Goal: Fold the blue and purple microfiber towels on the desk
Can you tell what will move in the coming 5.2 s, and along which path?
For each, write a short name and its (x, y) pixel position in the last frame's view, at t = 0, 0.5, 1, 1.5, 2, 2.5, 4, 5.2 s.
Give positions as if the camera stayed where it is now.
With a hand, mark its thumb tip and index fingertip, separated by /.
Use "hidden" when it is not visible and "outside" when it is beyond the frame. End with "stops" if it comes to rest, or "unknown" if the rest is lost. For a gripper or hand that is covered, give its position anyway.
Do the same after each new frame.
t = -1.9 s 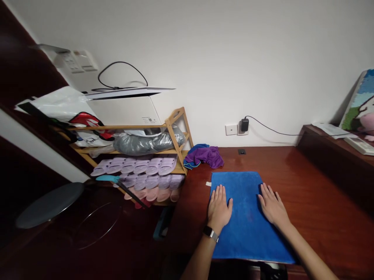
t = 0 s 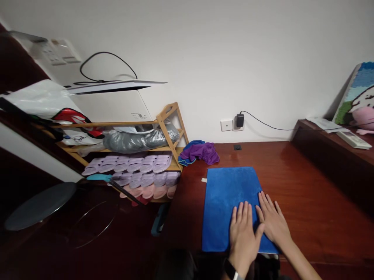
left hand: (260, 224)/(252, 204) (221, 222)/(215, 204) (262, 234)/(257, 211) (217, 232)/(213, 214) (214, 234)/(211, 215) (258, 207)/(253, 192) (223, 189)/(220, 178) (224, 182)/(218, 174)
right hand: (258, 210)/(258, 195) (260, 219)/(261, 202) (263, 230)/(263, 210) (263, 229)/(263, 209) (254, 202)/(257, 190) (255, 205)/(254, 192) (251, 192)/(253, 182) (249, 184)/(251, 175)

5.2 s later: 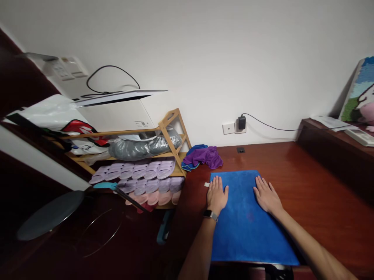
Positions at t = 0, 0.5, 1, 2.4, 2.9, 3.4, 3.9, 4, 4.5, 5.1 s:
blue microfiber towel with white tag: (244, 215) (244, 215) (244, 215) (239, 214) (250, 207) (251, 209) (249, 211) (250, 210) (243, 215) (244, 210)
left hand: (229, 187)/(222, 178) (227, 188)/(221, 179) (249, 179)/(244, 171) (202, 178)/(202, 173) (201, 177)/(204, 174) (204, 178)/(207, 175) (226, 189)/(228, 180) (232, 196)/(233, 184) (225, 212)/(222, 196) (256, 197)/(254, 185)
right hand: (255, 188)/(257, 179) (251, 181)/(253, 173) (253, 182)/(254, 173) (235, 220)/(238, 203) (254, 207)/(251, 191) (256, 222)/(255, 202) (270, 202)/(277, 191) (270, 202)/(276, 190) (260, 190)/(262, 180) (263, 186)/(264, 176)

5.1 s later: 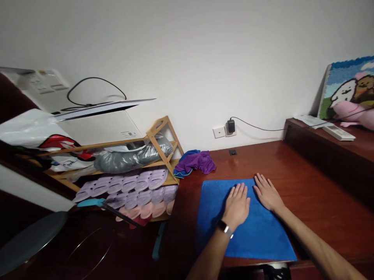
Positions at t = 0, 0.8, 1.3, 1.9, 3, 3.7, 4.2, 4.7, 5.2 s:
left hand: (248, 199)/(246, 187) (215, 192)/(210, 182) (258, 198)/(253, 186) (213, 200)/(208, 190) (240, 210)/(236, 196) (218, 216)/(214, 202) (248, 226)/(244, 209) (210, 235)/(205, 217) (209, 234)/(205, 216)
right hand: (255, 187)/(255, 177) (253, 186)/(255, 177) (256, 192)/(255, 182) (256, 191)/(257, 181) (258, 199)/(258, 187) (259, 212)/(261, 198) (261, 211)/(261, 197) (260, 211)/(261, 198) (249, 218)/(248, 204)

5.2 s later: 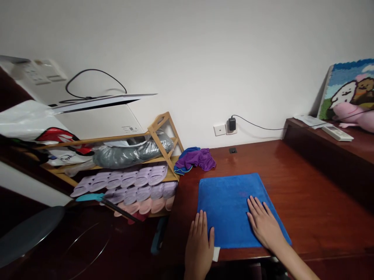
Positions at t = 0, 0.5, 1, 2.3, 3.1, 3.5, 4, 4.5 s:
blue microfiber towel with white tag: (236, 208) (236, 208) (236, 208) (249, 206) (265, 175) (266, 171) (271, 161) (269, 157)
left hand: (209, 229)/(205, 211) (258, 221)/(253, 201) (195, 220)/(195, 206) stops
right hand: (248, 214)/(247, 200) (249, 219)/(244, 202) (247, 216)/(246, 201) (238, 228)/(239, 206) (253, 187)/(255, 174) (259, 191)/(260, 179) (261, 175)/(265, 167) (262, 174)/(262, 166)

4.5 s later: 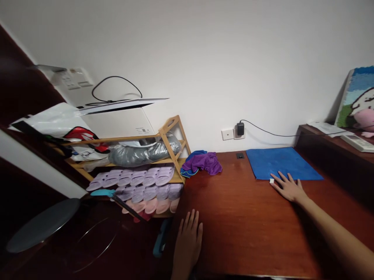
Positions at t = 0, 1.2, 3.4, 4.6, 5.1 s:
purple microfiber towel: (205, 163) hidden (213, 216) (246, 205) (261, 221)

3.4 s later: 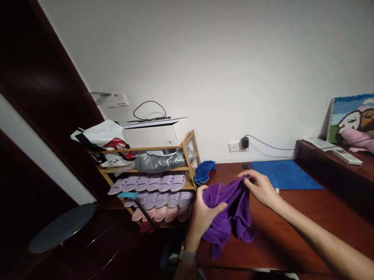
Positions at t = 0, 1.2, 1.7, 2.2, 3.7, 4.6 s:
purple microfiber towel: (228, 212) (255, 204) (267, 218) (266, 235) (265, 232) (262, 233)
right hand: (244, 179)/(238, 178) (288, 169)/(300, 173) unknown

